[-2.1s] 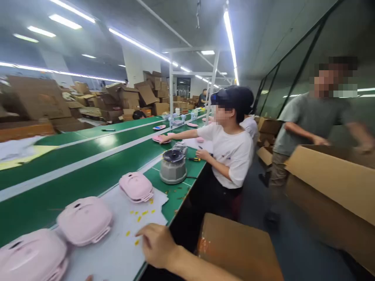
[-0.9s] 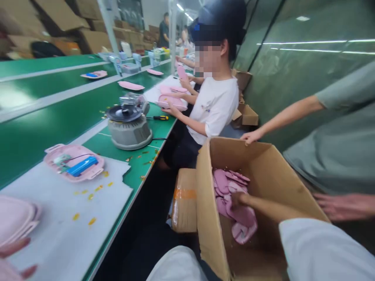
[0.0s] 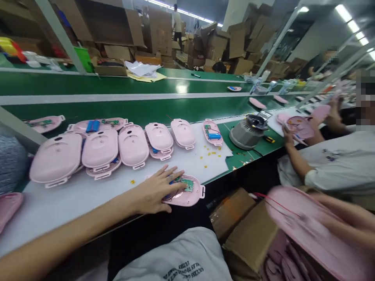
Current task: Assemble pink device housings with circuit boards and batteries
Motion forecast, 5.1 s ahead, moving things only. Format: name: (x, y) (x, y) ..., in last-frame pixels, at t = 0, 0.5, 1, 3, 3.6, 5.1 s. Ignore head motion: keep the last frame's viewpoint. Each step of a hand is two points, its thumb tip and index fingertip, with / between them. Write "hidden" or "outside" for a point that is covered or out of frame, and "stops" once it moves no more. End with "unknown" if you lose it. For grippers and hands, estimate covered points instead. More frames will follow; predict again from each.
pink housing base with circuit board and blue battery: (183, 190) (165, 203) (165, 194) (167, 191) stops
pink oval cover with red wires: hidden (190, 170) (189, 167) hidden (158, 174) (155, 165)
left hand: (170, 215)/(184, 189) (159, 222)/(151, 208) (138, 183)/(142, 181) unknown

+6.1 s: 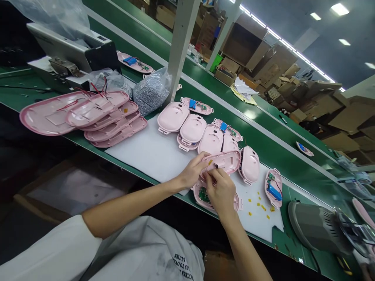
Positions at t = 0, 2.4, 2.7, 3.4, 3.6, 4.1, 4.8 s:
pink housing base with circuit board and blue battery: (216, 199) (229, 195) (229, 196) (225, 194) stops
pink oval cover with red wires: (221, 165) (276, 149) stops
pink oval cover with red wires: hidden hidden (304, 243) (233, 180) (234, 180) (235, 170) (235, 173)
left hand: (209, 164)/(214, 160) (223, 188)/(223, 181) (227, 178)/(227, 174) (227, 177)/(230, 179) (228, 172)/(226, 163) (228, 166)/(219, 155) (228, 168)/(219, 161)

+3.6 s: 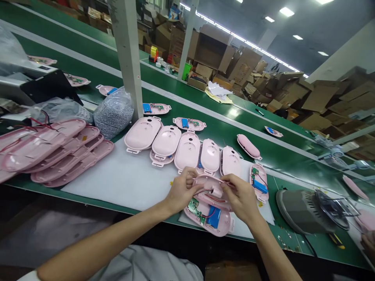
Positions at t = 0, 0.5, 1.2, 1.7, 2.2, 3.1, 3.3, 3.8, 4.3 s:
pink oval cover with red wires: (212, 191) (214, 179) (216, 182) (204, 184) (201, 184) (207, 174) (208, 174) (209, 176) (210, 177)
left hand: (205, 184)/(203, 174) (206, 177)/(199, 166) (206, 179)/(199, 171) (201, 183)/(203, 172) (197, 184)/(200, 171) (206, 169)/(202, 163) unknown
right hand: (225, 184)/(221, 183) (234, 170)/(238, 163) (279, 181)/(276, 183) (206, 180)/(206, 183) (203, 176)/(205, 180) (210, 167)/(208, 163) (313, 184)/(300, 183) (316, 187)/(315, 186) (324, 191)/(314, 190)

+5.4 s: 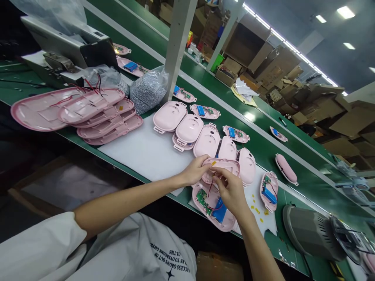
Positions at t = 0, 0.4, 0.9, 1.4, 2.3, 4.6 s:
left hand: (213, 165)/(215, 165) (213, 163)/(213, 167) (213, 164)/(214, 167) (216, 172)/(218, 167) (216, 172)/(213, 165) (217, 164)/(217, 160)
right hand: (217, 178)/(211, 171) (213, 177)/(210, 172) (213, 174)/(212, 170) (220, 166)/(221, 161) (229, 164)/(226, 159) (217, 174)/(214, 178)

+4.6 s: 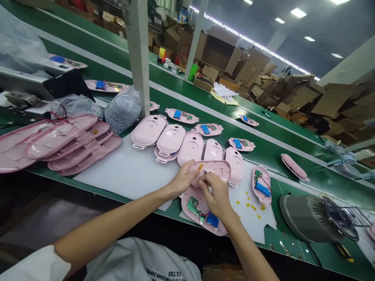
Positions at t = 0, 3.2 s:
pink oval cover with red wires: (209, 173) (275, 153)
left hand: (201, 172)/(201, 167) (186, 173)/(182, 172)

